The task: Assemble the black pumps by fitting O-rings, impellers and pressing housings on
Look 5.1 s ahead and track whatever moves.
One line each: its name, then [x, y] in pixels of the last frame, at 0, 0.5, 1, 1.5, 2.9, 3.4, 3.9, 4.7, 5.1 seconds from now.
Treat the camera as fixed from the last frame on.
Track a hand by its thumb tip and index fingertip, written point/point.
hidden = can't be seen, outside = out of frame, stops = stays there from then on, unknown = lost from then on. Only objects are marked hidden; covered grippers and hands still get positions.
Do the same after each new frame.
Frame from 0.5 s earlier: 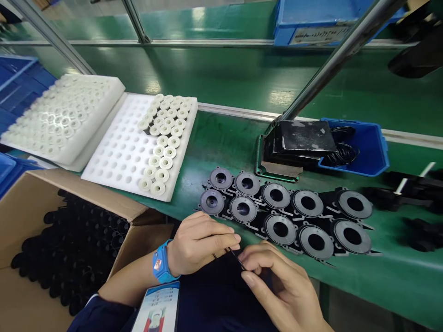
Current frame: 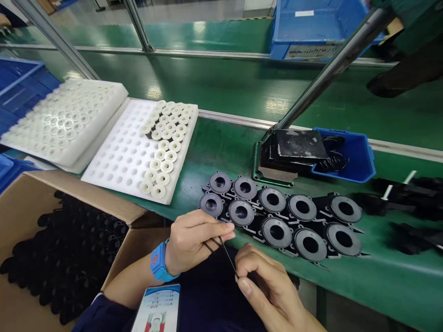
thin black O-ring: [229, 257] [246, 193] [245, 188] [245, 188] [243, 192] [246, 188] stops
thin black O-ring: hidden hidden hidden hidden hidden hidden hidden [223, 254] [191, 252]
left hand: [227, 230]/[231, 227] [227, 200]/[234, 190] [238, 200]/[240, 183] [236, 198]/[237, 185] [228, 193]/[229, 196] [236, 207]/[242, 200] [236, 206]/[242, 201] [220, 234]/[233, 225] [189, 212]/[201, 206]
right hand: [246, 285]/[248, 293] [266, 203]/[259, 202] [255, 195]/[253, 182] [255, 194]/[251, 186] [246, 187]/[233, 182] [257, 191]/[251, 178] [263, 207]/[253, 200] [234, 263]/[229, 262] [209, 284]/[202, 282]

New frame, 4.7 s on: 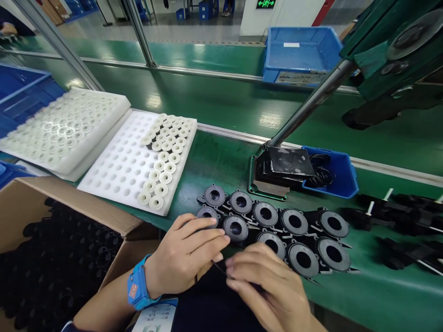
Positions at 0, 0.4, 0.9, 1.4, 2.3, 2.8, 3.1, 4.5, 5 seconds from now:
thin black O-ring: [219, 268] [190, 265] [206, 220] stops
thin black O-ring: hidden hidden [178, 234] [179, 240] hidden hidden [183, 250] hidden hidden
left hand: [217, 248]/[229, 239] [188, 225]/[199, 219] [193, 217]/[199, 213] [201, 231]/[201, 212] [194, 233]/[202, 231] [195, 231]/[202, 230] [198, 231]/[202, 231] unknown
right hand: [230, 277]/[225, 277] [206, 300]/[199, 297] [218, 226]/[208, 221] [210, 230]/[214, 217] [215, 246]/[204, 235] [216, 231]/[214, 227] [218, 238]/[218, 230] unknown

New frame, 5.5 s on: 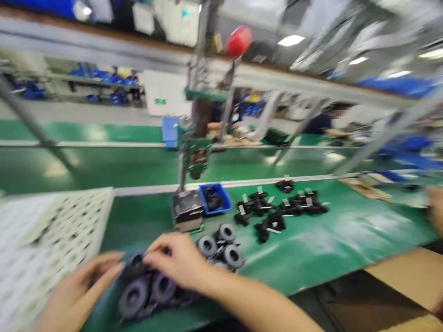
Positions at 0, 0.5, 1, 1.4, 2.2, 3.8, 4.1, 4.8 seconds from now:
thin black O-ring: [136, 262] [138, 252] stops
white impeller with dark magnet: hidden hidden hidden hidden hidden [36, 231] [9, 240] hidden
left hand: [129, 258]/[126, 254] [131, 245]/[130, 247] [132, 253]/[132, 240] [132, 257]/[135, 248] [137, 239]/[126, 252] [39, 228]/[37, 223] [4, 228]/[13, 223] [48, 227]/[43, 218]
right hand: [147, 255]/[148, 253] [148, 245]/[152, 249] [141, 260]/[146, 239] [149, 254]/[145, 240] [147, 242]/[146, 244] unknown

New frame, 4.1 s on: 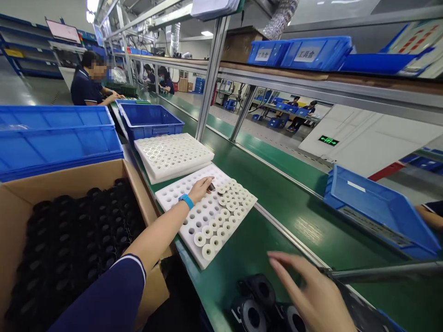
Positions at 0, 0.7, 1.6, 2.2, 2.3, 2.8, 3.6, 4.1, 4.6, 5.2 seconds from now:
white impeller with dark magnet: hidden [228, 189] [286, 261] outside outside outside outside [310, 331] [298, 319] [298, 320]
white impeller with dark magnet: hidden [220, 192] [218, 193] [246, 257] [255, 285] [268, 313] [261, 300] [265, 289] stops
white impeller with dark magnet: [210, 186] hidden hidden [214, 236] [220, 257] [224, 303] [227, 298] [236, 283] [231, 283] [228, 321]
left hand: [216, 181]/[215, 179] [222, 194]/[222, 186] [223, 192]/[224, 191] [260, 261]/[249, 247] [273, 284]/[257, 273] [287, 302]/[271, 304] [272, 307]/[276, 296] [276, 293]/[274, 283] [277, 309]/[280, 280] [257, 324]/[261, 263]
right hand: [272, 268]/[268, 260] [224, 189]/[225, 184] [294, 266]/[290, 240] outside outside outside outside outside/[323, 312] [309, 326]/[310, 306] [214, 239]/[209, 225]

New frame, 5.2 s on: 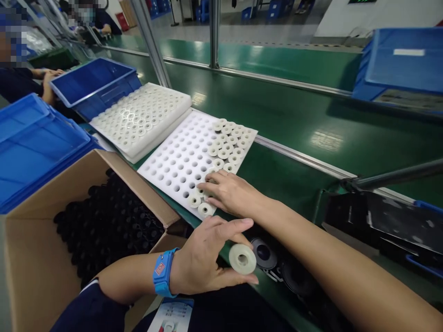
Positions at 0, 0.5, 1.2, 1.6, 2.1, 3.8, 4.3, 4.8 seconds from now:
white impeller with dark magnet: [242, 259] [208, 238] [162, 226] [246, 258] [268, 258] [261, 264] stops
white impeller with dark magnet: [195, 200] [193, 201] [216, 227] [319, 300] [317, 287] [307, 279] stops
white impeller with dark magnet: hidden hidden hidden hidden hidden hidden [213, 121] [300, 215]
white impeller with dark magnet: hidden hidden hidden hidden hidden hidden [217, 125] [326, 223]
left hand: [259, 282]/[254, 220] [201, 215]/[221, 219] [167, 232]/[161, 201] [259, 285]/[255, 237] [286, 284]/[283, 253] [218, 131]/[228, 120] [228, 113]/[223, 113] [302, 217]/[339, 220]
right hand: [208, 199]/[199, 186] [191, 204]/[195, 199] [211, 233]/[205, 210] [320, 315]/[321, 273] [321, 300]/[319, 266] unknown

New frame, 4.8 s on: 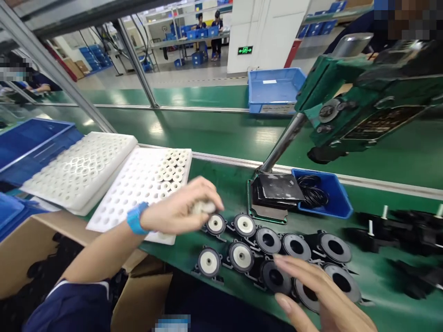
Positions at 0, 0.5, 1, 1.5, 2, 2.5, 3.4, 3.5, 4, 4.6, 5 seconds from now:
white impeller with dark magnet: [199, 208] [254, 312] [265, 328] outside outside [273, 314] [281, 280] [283, 282] [272, 277] stops
white impeller with dark magnet: [209, 207] outside outside outside outside outside [327, 300] [319, 297] [297, 287] hidden hidden
left hand: [200, 210]/[214, 203] [265, 329]/[305, 287] outside/[291, 311] outside/[289, 320] outside/[262, 311] [265, 299]/[271, 315] [279, 290]/[289, 296] [283, 296]/[291, 301] [164, 193]/[164, 183] [162, 179]/[161, 171] [142, 161]/[143, 159]
right hand: [272, 285]/[267, 253] outside/[272, 290] outside/[281, 319] outside/[295, 329] outside/[281, 322] [288, 299]/[276, 314] [321, 308]/[330, 299] [318, 309]/[323, 295] unknown

